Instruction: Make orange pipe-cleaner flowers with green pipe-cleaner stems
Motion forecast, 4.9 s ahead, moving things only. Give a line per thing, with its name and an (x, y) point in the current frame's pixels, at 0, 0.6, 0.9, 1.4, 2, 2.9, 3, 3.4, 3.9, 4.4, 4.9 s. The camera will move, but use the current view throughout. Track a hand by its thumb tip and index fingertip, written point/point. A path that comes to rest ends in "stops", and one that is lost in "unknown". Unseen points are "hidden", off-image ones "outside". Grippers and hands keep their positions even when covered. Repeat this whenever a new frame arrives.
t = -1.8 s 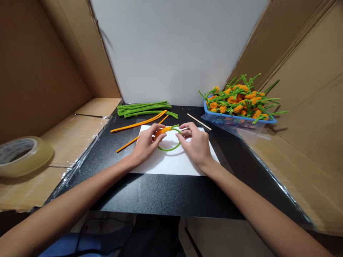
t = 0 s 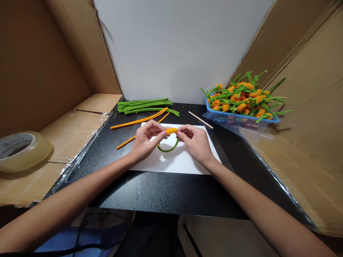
orange pipe-cleaner flower with green stem: (169, 135) (170, 134) (170, 134) (171, 134) (170, 134) (172, 134) (171, 134) (173, 133) (171, 134) (161, 126) (168, 120)
left hand: (169, 133)/(163, 132) (167, 132)/(161, 126) (159, 125)/(157, 123) (170, 135)/(169, 132) (170, 133)/(167, 128) (169, 134)/(169, 130) (169, 135)/(168, 132) (169, 134)/(167, 133) (167, 132)/(165, 136) (153, 121)/(153, 125) (142, 114)/(141, 119)
right hand: (177, 132)/(176, 133) (178, 131)/(177, 133) (180, 130)/(180, 132) (177, 132)/(177, 133) (178, 131)/(178, 131) (179, 131)/(179, 132) (179, 132)/(178, 133) (181, 131)/(180, 132) (180, 130)/(179, 128) (187, 131)/(183, 134) (200, 127)/(195, 129)

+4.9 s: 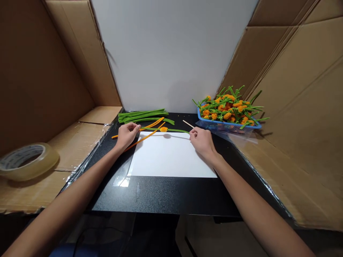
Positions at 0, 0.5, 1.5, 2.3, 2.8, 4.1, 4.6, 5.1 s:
orange pipe-cleaner flower with green stem: (163, 129) (162, 146) (166, 141) (160, 146) (158, 146) (164, 146) stops
left hand: (141, 124)/(140, 129) (164, 150)/(158, 146) (155, 141)/(157, 145) (165, 147)/(167, 139) (166, 147)/(162, 148) (168, 144)/(165, 144) stops
right hand: (192, 134)/(188, 136) (179, 142)/(176, 137) (177, 141)/(172, 144) (170, 146)/(167, 149) (170, 147)/(167, 149) (167, 145)/(167, 145) (167, 147)/(166, 146) (166, 147)/(164, 144)

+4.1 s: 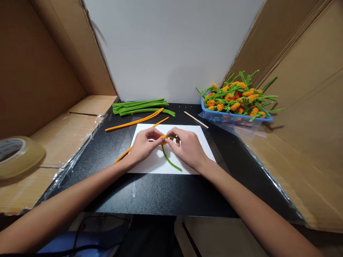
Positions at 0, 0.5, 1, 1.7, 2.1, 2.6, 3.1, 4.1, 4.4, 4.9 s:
orange pipe-cleaner flower with green stem: (163, 140) (164, 140) (163, 140) (165, 141) (164, 137) (165, 138) (166, 138) (162, 140) (163, 136) (162, 127)
left hand: (168, 139)/(164, 138) (167, 140)/(166, 137) (166, 137)/(165, 137) (166, 135)/(165, 136) (168, 138)/(166, 132) (167, 140)/(170, 136) (169, 139)/(170, 134) (164, 141)/(164, 141) (158, 137)/(160, 139) (153, 130)/(154, 133)
right hand: (167, 139)/(166, 139) (167, 141)/(165, 140) (166, 141)/(163, 138) (166, 143)/(165, 140) (167, 140)/(165, 139) (168, 141)/(167, 144) (169, 139)/(167, 141) (169, 139)/(166, 142) (176, 135)/(179, 143) (183, 117)/(181, 133)

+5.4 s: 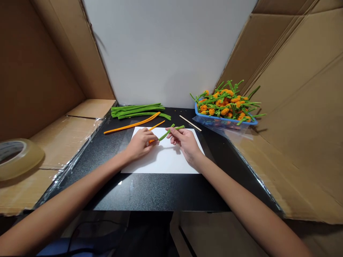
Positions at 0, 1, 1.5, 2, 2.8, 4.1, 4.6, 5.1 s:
left hand: (158, 141)/(158, 145) (162, 144)/(164, 148) (163, 137)/(162, 138) (162, 134)/(162, 136) (167, 143)/(163, 139) (164, 141)/(161, 137) (165, 142)/(164, 139) (164, 140)/(159, 136)
right hand: (169, 128)/(167, 132) (176, 123)/(174, 122) (170, 127)/(169, 129) (163, 134)/(162, 132) (167, 135)/(164, 131) (166, 137)/(160, 130) (165, 134)/(166, 130) (163, 136)/(159, 135)

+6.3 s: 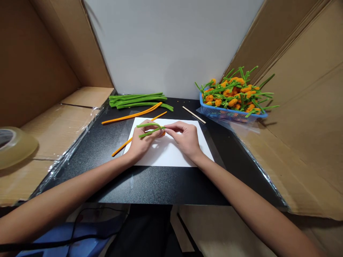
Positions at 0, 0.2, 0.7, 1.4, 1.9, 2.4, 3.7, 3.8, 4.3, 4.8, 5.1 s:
orange pipe-cleaner flower with green stem: (159, 128) (159, 128) (160, 130) (160, 130) (160, 130) (162, 132) (161, 127) (161, 127) (165, 128) (163, 128) (170, 129)
left hand: (165, 131)/(161, 130) (164, 131)/(160, 129) (167, 129)/(162, 130) (166, 130)/(162, 132) (166, 130)/(162, 131) (160, 132)/(162, 135) (163, 128)/(159, 128) (164, 128)/(158, 126) (166, 129)/(162, 129) (165, 129)/(160, 129) (166, 132)/(168, 129)
right hand: (165, 129)/(163, 127) (165, 129)/(162, 129) (167, 129)/(164, 130) (164, 129)/(162, 128) (166, 131)/(164, 133) (165, 131)/(167, 133) (163, 130)/(162, 123) (162, 131)/(160, 124) (170, 119)/(167, 125) (166, 122)/(162, 121) (168, 122)/(164, 123)

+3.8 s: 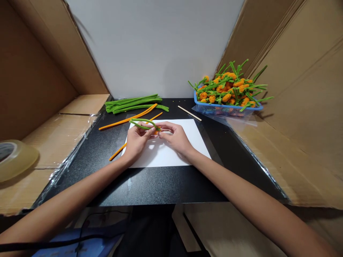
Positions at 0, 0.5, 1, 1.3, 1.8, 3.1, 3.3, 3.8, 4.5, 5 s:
orange pipe-cleaner flower with green stem: (155, 128) (158, 130) (157, 129) (163, 130) (163, 133) (162, 131) (162, 131) (157, 134) (159, 131) (158, 135)
left hand: (158, 129)/(153, 128) (159, 130)/(156, 131) (159, 130)/(155, 130) (160, 133)/(162, 130) (159, 139)/(165, 139) (160, 133)/(159, 131) (160, 132)/(158, 132) (158, 137)/(153, 142) (161, 132)/(156, 126) (163, 137)/(162, 135)
right hand: (157, 132)/(154, 125) (162, 120)/(161, 126) (158, 123)/(156, 122) (160, 123)/(158, 124) (159, 128)/(157, 132) (159, 129)/(160, 128) (159, 130)/(161, 129) (156, 135)/(154, 136) (157, 127)/(163, 128) (156, 129)/(158, 130)

